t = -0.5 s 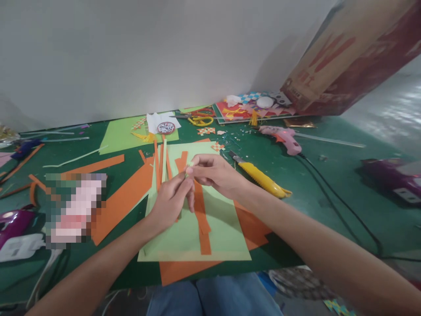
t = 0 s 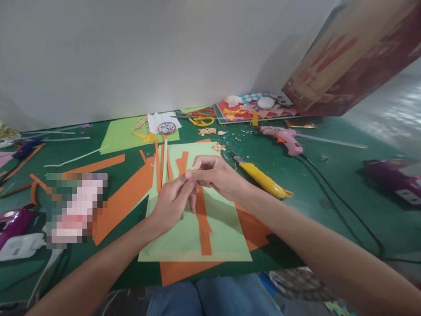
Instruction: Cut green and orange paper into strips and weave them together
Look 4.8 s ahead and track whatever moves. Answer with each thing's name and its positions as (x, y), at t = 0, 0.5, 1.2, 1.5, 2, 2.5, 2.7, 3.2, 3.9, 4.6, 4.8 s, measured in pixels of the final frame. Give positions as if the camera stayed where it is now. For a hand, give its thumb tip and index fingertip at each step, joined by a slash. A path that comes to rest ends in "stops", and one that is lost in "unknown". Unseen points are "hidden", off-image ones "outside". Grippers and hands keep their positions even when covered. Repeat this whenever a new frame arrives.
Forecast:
light green paper strip: (171, 203) (171, 203) (171, 205) (171, 204) (171, 204) (176, 199) (180, 196) (180, 196) (186, 190) (187, 188) (190, 181)
wide orange paper strip: (200, 205) (200, 205) (200, 205) (200, 205) (200, 205) (200, 205) (200, 205) (200, 205) (189, 205) stops

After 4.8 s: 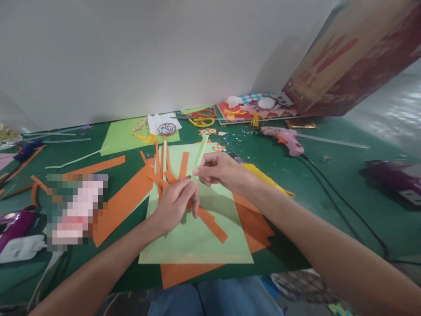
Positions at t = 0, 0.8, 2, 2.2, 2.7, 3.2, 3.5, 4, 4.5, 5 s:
light green paper strip: (191, 183) (192, 180) (192, 176) (194, 172) (193, 171) (196, 167) (197, 164) (196, 162) (199, 159) (198, 157)

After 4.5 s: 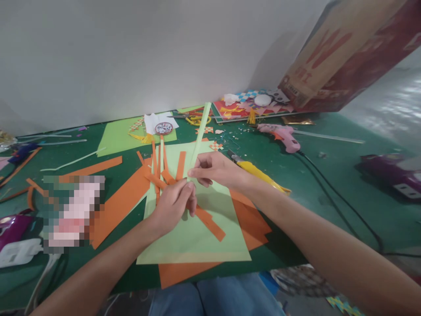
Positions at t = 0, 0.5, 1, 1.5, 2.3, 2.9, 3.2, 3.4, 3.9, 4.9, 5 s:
light green paper strip: (195, 158) (193, 156) (188, 157) (191, 152) (191, 149) (192, 146) (196, 142) (194, 139) (202, 133) stops

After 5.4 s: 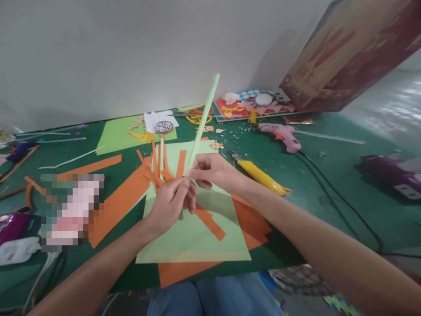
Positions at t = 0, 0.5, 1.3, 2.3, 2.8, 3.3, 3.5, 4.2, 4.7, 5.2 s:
light green paper strip: (201, 131) (197, 138) (209, 136) (208, 142) (209, 147) (204, 154) (202, 157) (192, 170) (185, 177) (184, 185)
right hand: (182, 177)/(195, 176) (186, 177)/(196, 177) (185, 177)/(195, 178) (187, 176)/(201, 175) (185, 178)/(196, 181) (187, 177)/(197, 179) (187, 175)/(199, 177) (189, 167)/(201, 169) (186, 171)/(196, 174) (184, 174)/(196, 177)

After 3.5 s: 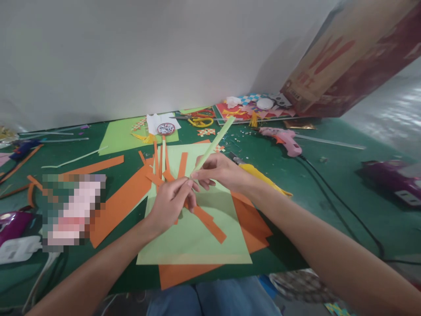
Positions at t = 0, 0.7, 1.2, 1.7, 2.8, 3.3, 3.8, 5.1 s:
light green paper strip: (205, 159) (194, 172) (187, 179) (187, 186) (184, 189) (183, 194) (182, 197) (178, 200)

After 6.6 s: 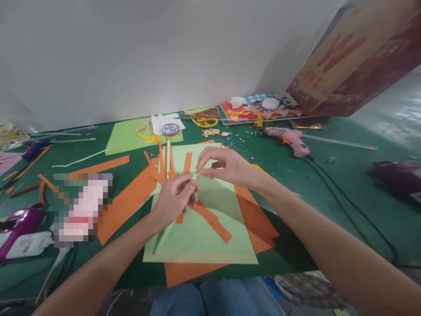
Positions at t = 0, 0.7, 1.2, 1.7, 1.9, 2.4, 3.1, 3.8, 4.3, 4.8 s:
light green paper strip: (179, 203) (177, 208) stops
left hand: (195, 182)/(196, 194) (201, 183)/(197, 185) (200, 179)/(197, 183) (200, 179)/(195, 176) (201, 180)/(198, 179) stops
right hand: (199, 172)/(200, 172) (202, 176)/(205, 178) (203, 175)/(205, 177) (203, 175)/(205, 177) (203, 176)/(204, 178) (201, 177)/(204, 178) (194, 181)/(206, 179) (192, 177)/(207, 177) stops

